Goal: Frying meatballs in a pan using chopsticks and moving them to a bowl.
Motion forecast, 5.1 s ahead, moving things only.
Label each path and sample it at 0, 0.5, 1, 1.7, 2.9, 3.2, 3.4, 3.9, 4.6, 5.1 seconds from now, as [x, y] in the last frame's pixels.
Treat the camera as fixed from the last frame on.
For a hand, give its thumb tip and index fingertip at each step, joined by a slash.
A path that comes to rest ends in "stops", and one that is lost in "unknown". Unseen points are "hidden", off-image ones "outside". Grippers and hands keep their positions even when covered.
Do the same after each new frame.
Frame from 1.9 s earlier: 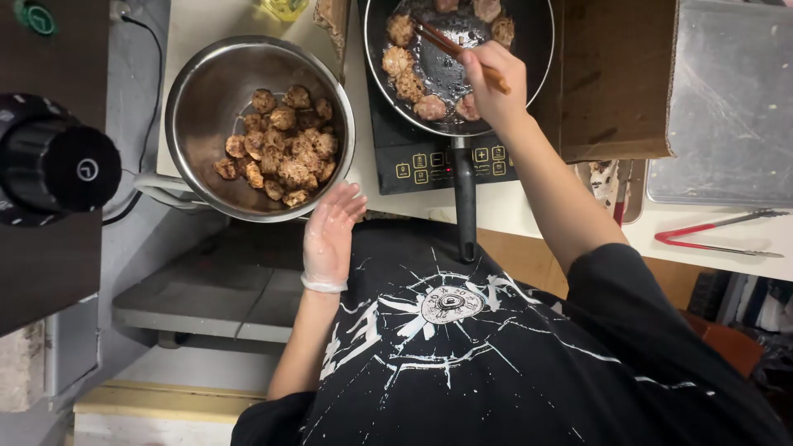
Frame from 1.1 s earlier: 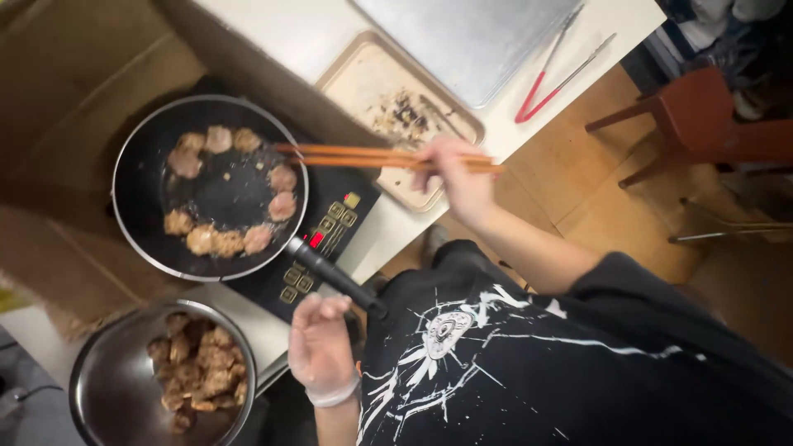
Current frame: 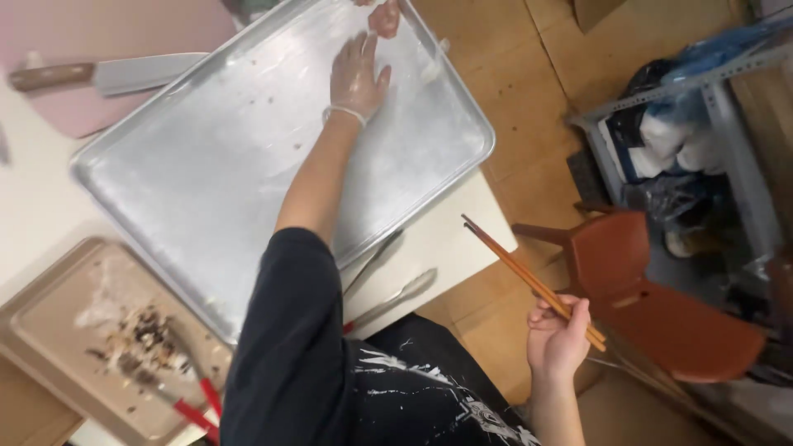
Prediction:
wooden chopsticks: [534, 282] [537, 266] [528, 240] [529, 238] [398, 304] [303, 362] [198, 393] [109, 405] outside outside
raw pink meatball: [385, 19] hidden hidden hidden outside outside outside outside outside outside
left hand: [387, 70]/[370, 34] [388, 77]/[378, 63] [383, 84]/[387, 73] [372, 63]/[372, 51] outside outside outside outside outside outside
right hand: [587, 304]/[566, 302] [594, 282]/[571, 284] [586, 254]/[564, 257] [586, 254]/[563, 256] [459, 287]/[445, 314] [371, 347]/[363, 392] [298, 396]/[282, 442] [209, 428]/outside outside unknown

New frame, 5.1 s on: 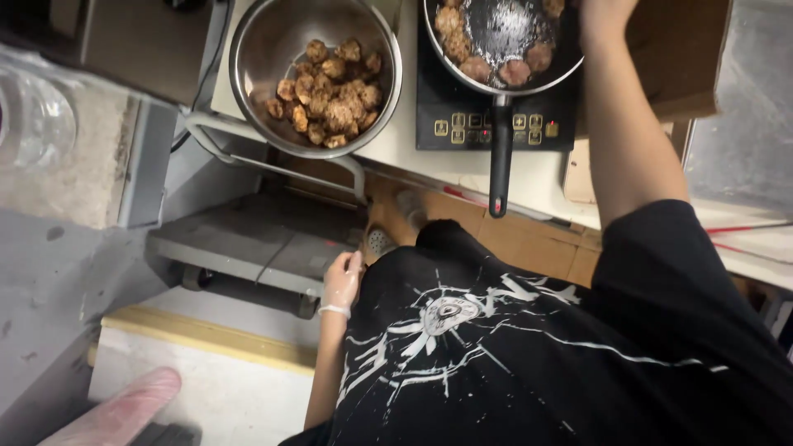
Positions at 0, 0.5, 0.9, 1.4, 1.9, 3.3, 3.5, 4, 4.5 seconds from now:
wooden chopsticks: [692, 90] [608, 72] [547, 59] [545, 36] [625, 82] [638, 24] [608, 36] [631, 15] [628, 27]
left hand: [360, 253]/[359, 260] [342, 265]/[338, 256] [350, 248]/[341, 236] [344, 247]/[338, 242] [329, 249]/[333, 257] [337, 235]/[340, 239] stops

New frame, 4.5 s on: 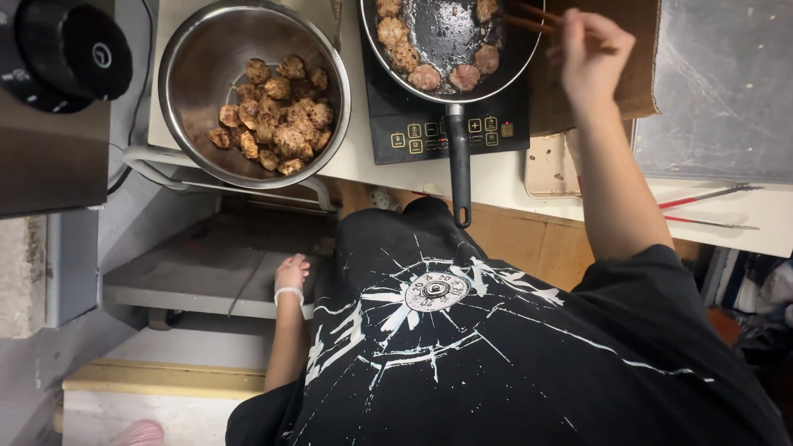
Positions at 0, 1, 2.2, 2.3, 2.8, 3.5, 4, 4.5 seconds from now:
wooden chopsticks: [551, 25] [527, 32] [536, 55] [541, 52] [555, 82] [534, 9] [447, 112] [458, 174]
browned meatball: [486, 9] [484, 10] [498, 20] [502, 19] [494, 14] outside [336, 107] hidden
left hand: [300, 255]/[305, 257] [298, 257]/[303, 259] [300, 255]/[304, 257] [299, 255]/[303, 257] [302, 254]/[307, 256] [302, 258]/[306, 259] [301, 256]/[304, 255] [349, 276]/[351, 273]
right hand: [567, 13]/[560, 22] [535, 22]/[530, 27] [542, 50]/[539, 54] [546, 47]/[542, 51] [581, 81]/[566, 82] [540, 13]/[537, 21] [500, 100]/[475, 109] [487, 167]/[472, 171]

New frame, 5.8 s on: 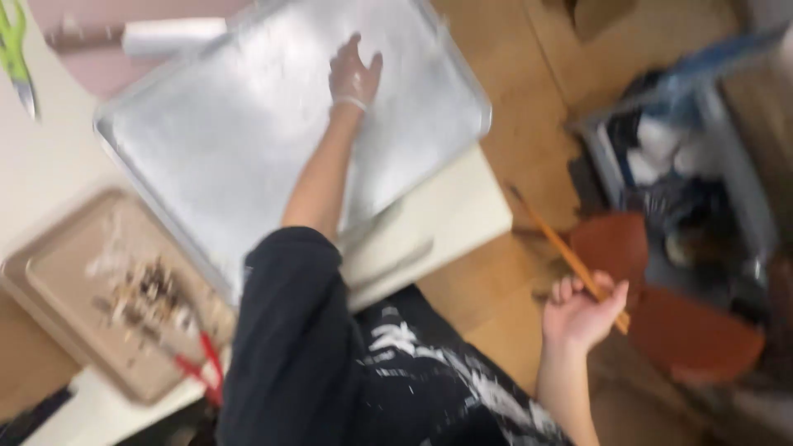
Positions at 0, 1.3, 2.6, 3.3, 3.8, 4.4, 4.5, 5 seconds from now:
wooden chopsticks: [570, 258] [536, 222] [304, 297] [222, 296] outside outside outside outside
raw pink meatball: hidden [330, 86] outside outside outside outside outside [5, 315]
left hand: [379, 57]/[357, 34] [312, 73]/[318, 61] outside outside outside outside outside outside
right hand: [629, 287]/[599, 281] [603, 231]/[572, 235] [381, 293]/[358, 326] [293, 315]/[260, 335] outside outside outside outside

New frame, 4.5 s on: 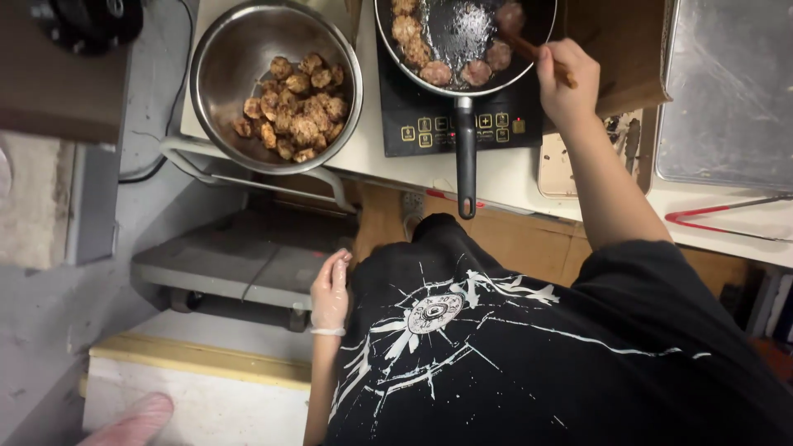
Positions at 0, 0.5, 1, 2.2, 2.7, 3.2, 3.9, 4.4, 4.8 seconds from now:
wooden chopsticks: [539, 56] [560, 76] [556, 145] [575, 91] [565, 59] [568, 48] outside outside [592, 1]
raw pink meatball: [509, 16] outside stops
browned meatball: [416, 52] [416, 52] [416, 52] [416, 52] [500, 28] [510, 9] outside outside outside
browned meatball: [405, 28] [405, 28] [405, 28] [405, 28] [405, 28] [405, 28] [405, 28] [405, 28] [480, 22]
left hand: [339, 262]/[344, 254] [338, 251]/[343, 242] [369, 265]/[373, 282] [466, 156]/[471, 165] [451, 149]/[458, 158] [439, 163]/[446, 168] [434, 161]/[442, 166] stops
right hand: [546, 49]/[542, 53] [591, 66]/[571, 75] [611, 157]/[581, 153] [582, 98]/[579, 98] [560, 72]/[562, 67] [557, 79]/[565, 66] outside outside outside

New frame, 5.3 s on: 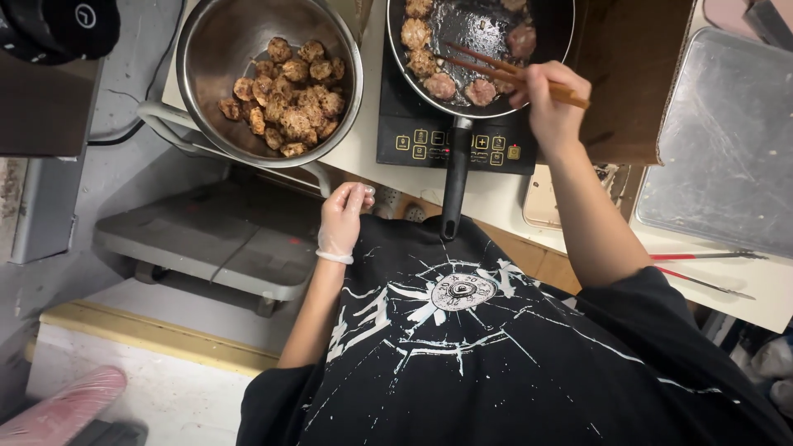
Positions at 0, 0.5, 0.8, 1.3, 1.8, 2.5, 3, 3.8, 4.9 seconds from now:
wooden chopsticks: [514, 74] [459, 69] [464, 72] [475, 77] [533, 47] [531, 57] [573, 95] [721, 215] [734, 209]
black frying pan: [481, 42] [481, 42] [481, 42] [481, 42] [481, 42] [481, 42] [481, 42] [544, 64] [518, 57]
browned meatball: [415, 33] [419, 26] [435, 26] [441, 24] [445, 20] [430, 33] stops
left hand: [361, 187]/[369, 193] [361, 185]/[370, 192] [360, 186]/[370, 192] [359, 187]/[368, 194] [358, 187]/[367, 194] [358, 187]/[367, 194] [361, 192]/[370, 196] [518, 188]/[537, 190] [481, 206]/[479, 216]
right hand: [530, 68]/[519, 79] [456, 84]/[460, 79] [457, 90]/[463, 85] [466, 99]/[473, 90] [575, 33]/[552, 47] [556, 46]/[536, 58] [612, 90]/[591, 102] outside/[758, 255] outside/[767, 239]

